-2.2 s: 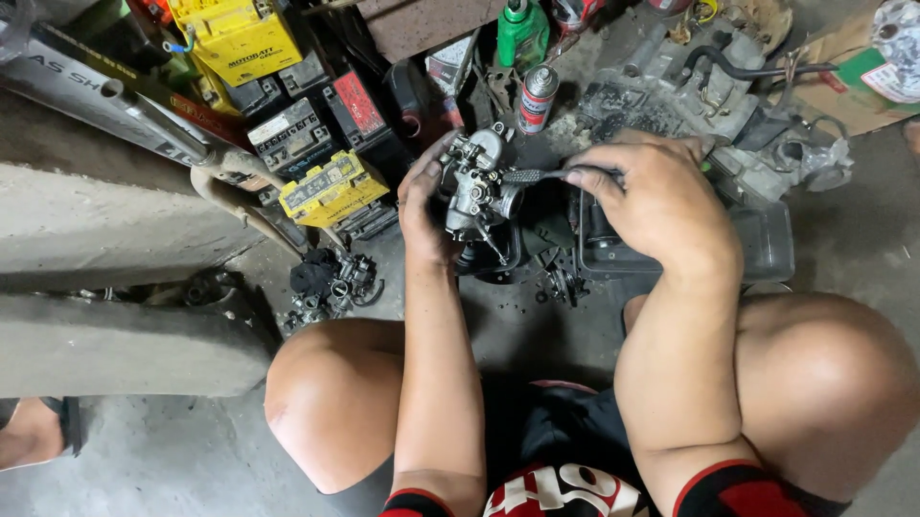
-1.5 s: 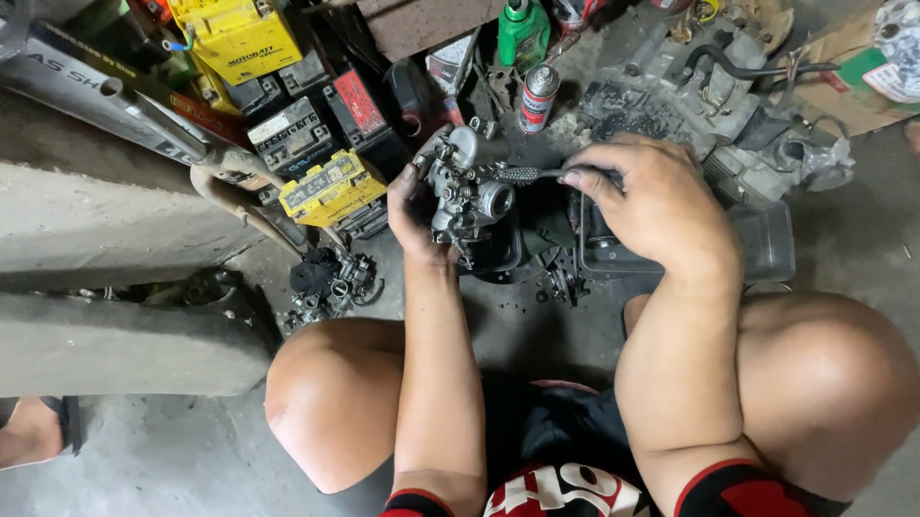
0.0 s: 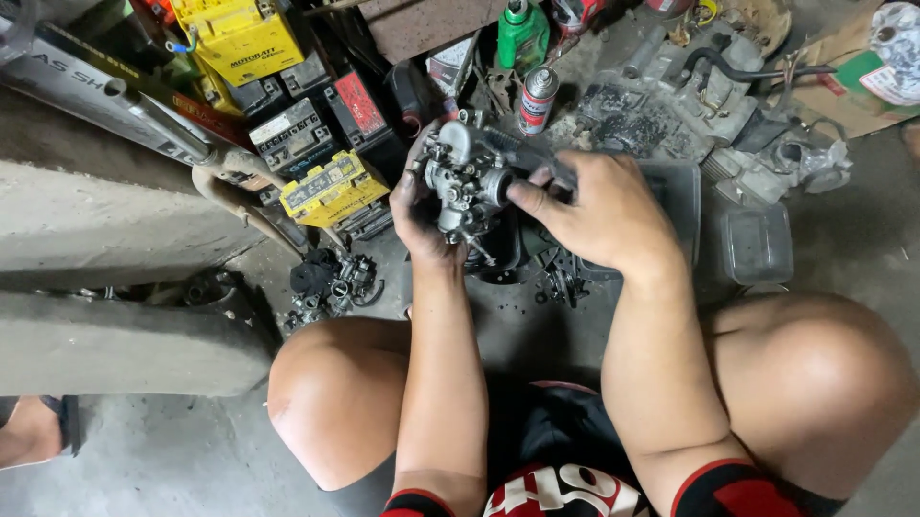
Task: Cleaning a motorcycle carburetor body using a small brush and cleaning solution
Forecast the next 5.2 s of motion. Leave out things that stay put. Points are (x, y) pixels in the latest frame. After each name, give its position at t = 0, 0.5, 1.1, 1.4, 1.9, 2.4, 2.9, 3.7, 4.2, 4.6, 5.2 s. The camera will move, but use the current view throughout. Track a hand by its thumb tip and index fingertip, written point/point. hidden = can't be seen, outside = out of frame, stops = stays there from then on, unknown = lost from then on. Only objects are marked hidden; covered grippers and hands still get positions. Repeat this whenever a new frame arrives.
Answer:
silver metal carburetor: (466, 181) (494, 157) (500, 141) (508, 144) (500, 154) (475, 170) (440, 175) stops
dark toothbrush: (538, 158) (558, 141) (560, 143) (564, 133) (560, 134) (544, 148) (549, 154) (510, 203) (519, 146) (505, 169) (507, 171)
left hand: (409, 172)/(431, 120) (491, 178)/(448, 122) (544, 179)/(461, 129) (545, 185)/(481, 132) (456, 156)/(462, 178) (428, 147)/(499, 164) (384, 158)/(437, 141) (370, 157)/(419, 142) (384, 158)/(424, 142) stops
right hand: (504, 170)/(531, 180) (523, 145)/(555, 184) (533, 154)/(551, 173) (543, 146)/(554, 158) (540, 146)/(548, 154) (513, 162)/(527, 162) (545, 169)/(550, 181) (522, 202)/(523, 186) (535, 151)/(528, 142) (518, 171)/(513, 162) (518, 171)/(517, 164)

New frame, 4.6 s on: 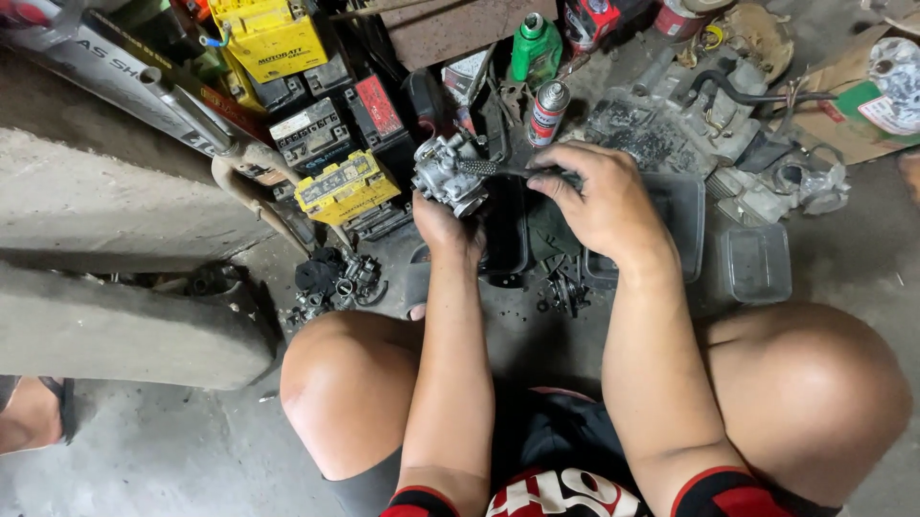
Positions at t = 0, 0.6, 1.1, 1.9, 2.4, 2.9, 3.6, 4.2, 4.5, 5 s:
silver metal carburetor: (451, 174) (450, 175) (447, 171) (456, 170) (464, 171) (465, 170) (475, 168) stops
dark toothbrush: (522, 171) (523, 173) (527, 179) (525, 170) (528, 172) (539, 172) (541, 187) (547, 192) (535, 191) (539, 195)
left hand: (405, 159)/(442, 145) (407, 161)/(437, 148) (409, 162)/(434, 148) (402, 183)/(425, 172) (410, 181)/(438, 176) (408, 171)/(426, 162) (412, 167)/(436, 153) (412, 167)/(436, 159) (415, 166)/(434, 162) (419, 163)/(435, 164)
right hand: (534, 173)/(530, 164) (534, 174)/(533, 167) (534, 180)/(535, 173) (540, 169)/(538, 163) (544, 174)/(544, 164) (556, 177)/(556, 168) (554, 183)/(552, 172) (562, 194)/(560, 183) (549, 190)/(547, 183) (553, 195)/(552, 187)

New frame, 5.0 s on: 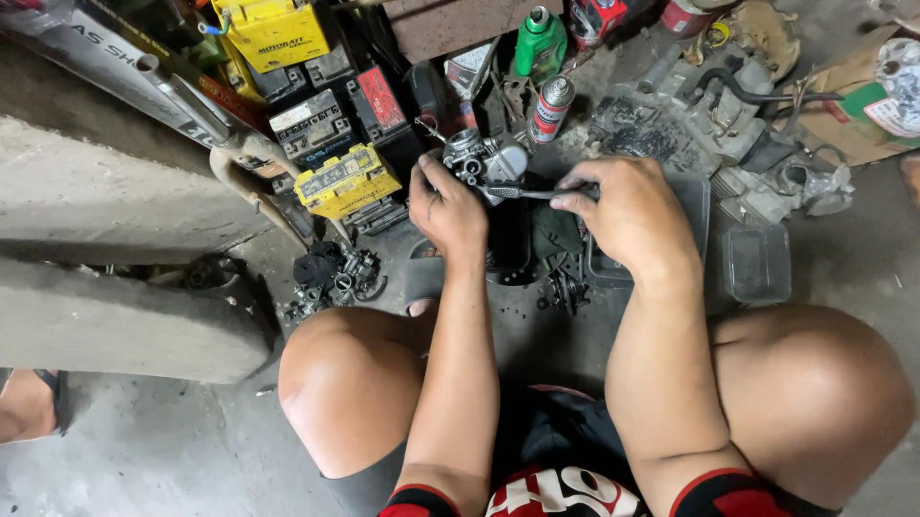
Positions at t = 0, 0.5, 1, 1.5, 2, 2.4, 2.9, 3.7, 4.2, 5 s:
dark toothbrush: (543, 194) (552, 187) (561, 179) (554, 181) (548, 191) (544, 190) (549, 183) (548, 190) (552, 186) (545, 192)
left hand: (422, 159)/(437, 160) (426, 159)/(436, 161) (434, 159)/(440, 160) (436, 157)/(441, 157) (442, 151)/(446, 157) stops
right hand: (558, 194)/(557, 186) (569, 190)/(566, 180) (578, 188)/(574, 178) (573, 189)/(569, 179) (566, 194)/(563, 184) (560, 191)/(557, 184) (568, 191)/(566, 182) (565, 196)/(562, 189) (568, 196)/(568, 187) (564, 197)/(559, 190)

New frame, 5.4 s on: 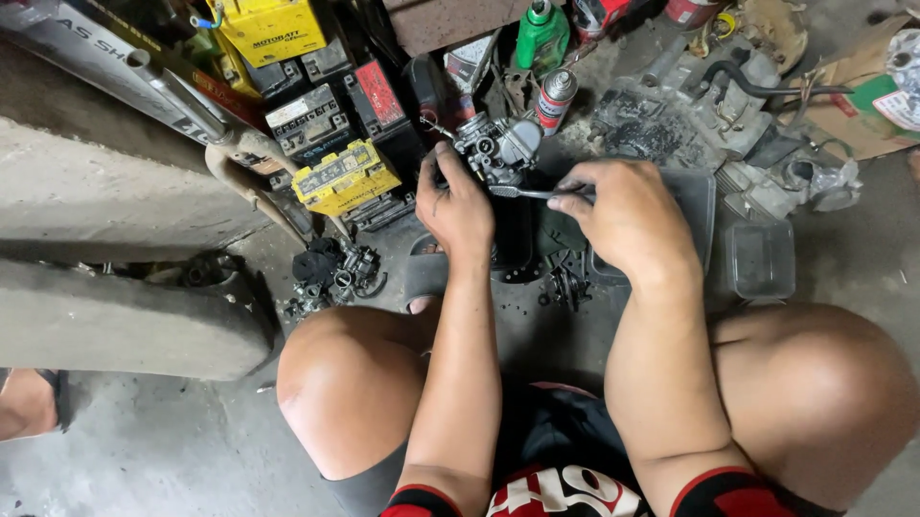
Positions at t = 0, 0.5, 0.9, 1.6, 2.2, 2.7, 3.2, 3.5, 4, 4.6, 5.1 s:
silver metal carburetor: (494, 149) (492, 147) (495, 142) (480, 136) (475, 134) (481, 132) (484, 131) (486, 129) (506, 129) (535, 127) (532, 121)
dark toothbrush: (543, 194) (544, 187) (539, 178) (566, 166) (553, 166) (541, 181) (547, 177) (547, 192) (570, 124) (622, 110) (618, 111)
left hand: (440, 144)/(448, 146) (436, 144)/(445, 147) (447, 148)/(457, 154) (437, 146)/(451, 145) (429, 147)/(432, 144) (438, 143)/(438, 147) (447, 138)/(454, 144) (445, 139)/(461, 142) (461, 141)/(477, 143) (487, 155)/(489, 158) (504, 156)/(513, 163)
right hand: (562, 196)/(557, 188) (561, 193)/(561, 183) (557, 187)/(554, 178) (585, 177)/(588, 169) (566, 174)/(568, 166) (557, 188)/(556, 179) (560, 185)/(558, 176) (565, 197)/(564, 187) (520, 158)/(556, 145) (562, 147)/(577, 145) (558, 151)/(577, 132)

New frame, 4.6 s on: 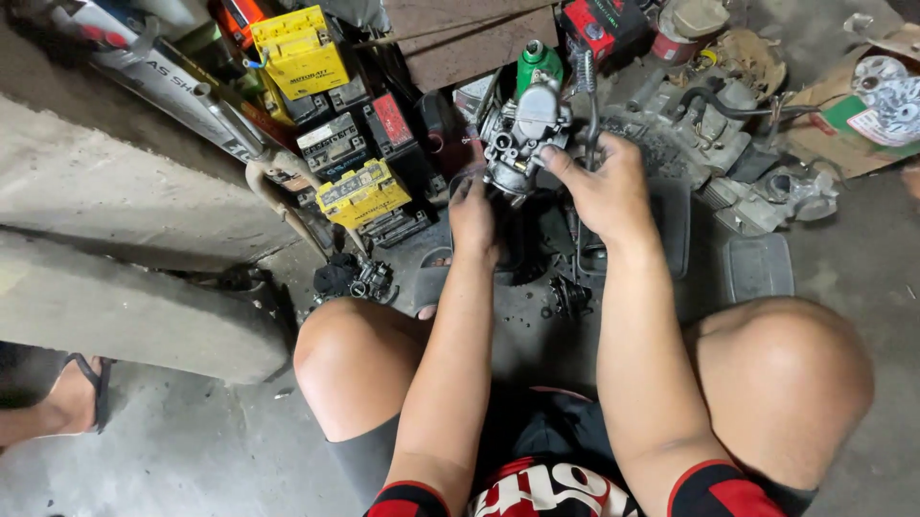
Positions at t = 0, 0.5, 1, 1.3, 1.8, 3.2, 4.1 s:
silver metal carburetor: (525, 135) (522, 130) (536, 130) (534, 138) (519, 160) (438, 156) (448, 156)
dark toothbrush: (592, 115) (588, 114) (602, 109) (596, 109) (570, 142) (516, 204) (541, 179)
left hand: (485, 161)/(487, 167) (499, 162)/(509, 172) (511, 173)/(515, 173) (488, 167)/(502, 168) (449, 140)/(495, 155) (394, 157)/(448, 145) (407, 155)/(455, 145)
right hand: (544, 145)/(558, 145) (540, 147)/(556, 133) (552, 159)/(563, 150) (550, 166)/(561, 162) (538, 166)/(544, 152) (524, 199)/(526, 181) (552, 173)/(557, 180)

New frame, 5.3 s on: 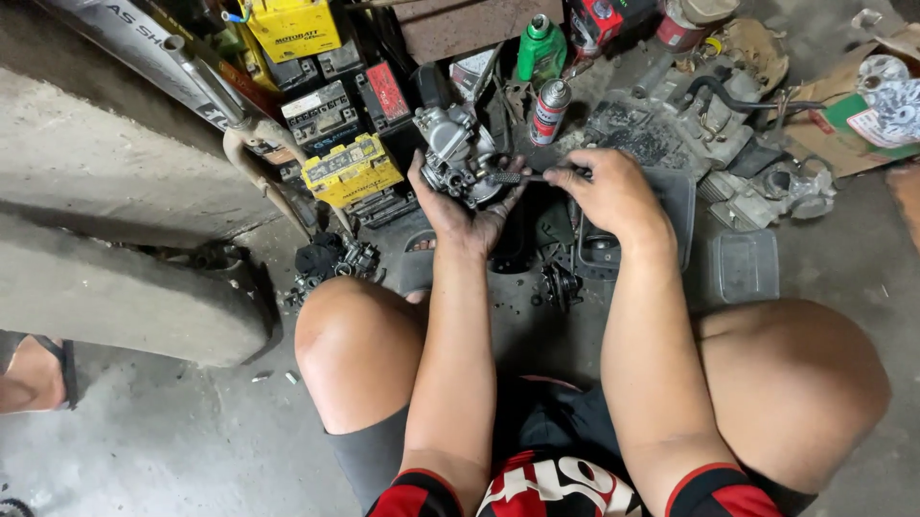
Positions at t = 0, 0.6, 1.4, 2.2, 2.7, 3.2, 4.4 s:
dark toothbrush: (538, 177) (509, 193) (531, 176) (544, 155) (532, 167) (533, 174) (540, 176)
right hand: (547, 168)/(554, 173) (515, 179)/(524, 180) (533, 169)/(543, 169) (546, 151)/(555, 151) (537, 158)/(547, 161) (539, 167)/(549, 173) (553, 166)/(560, 169)

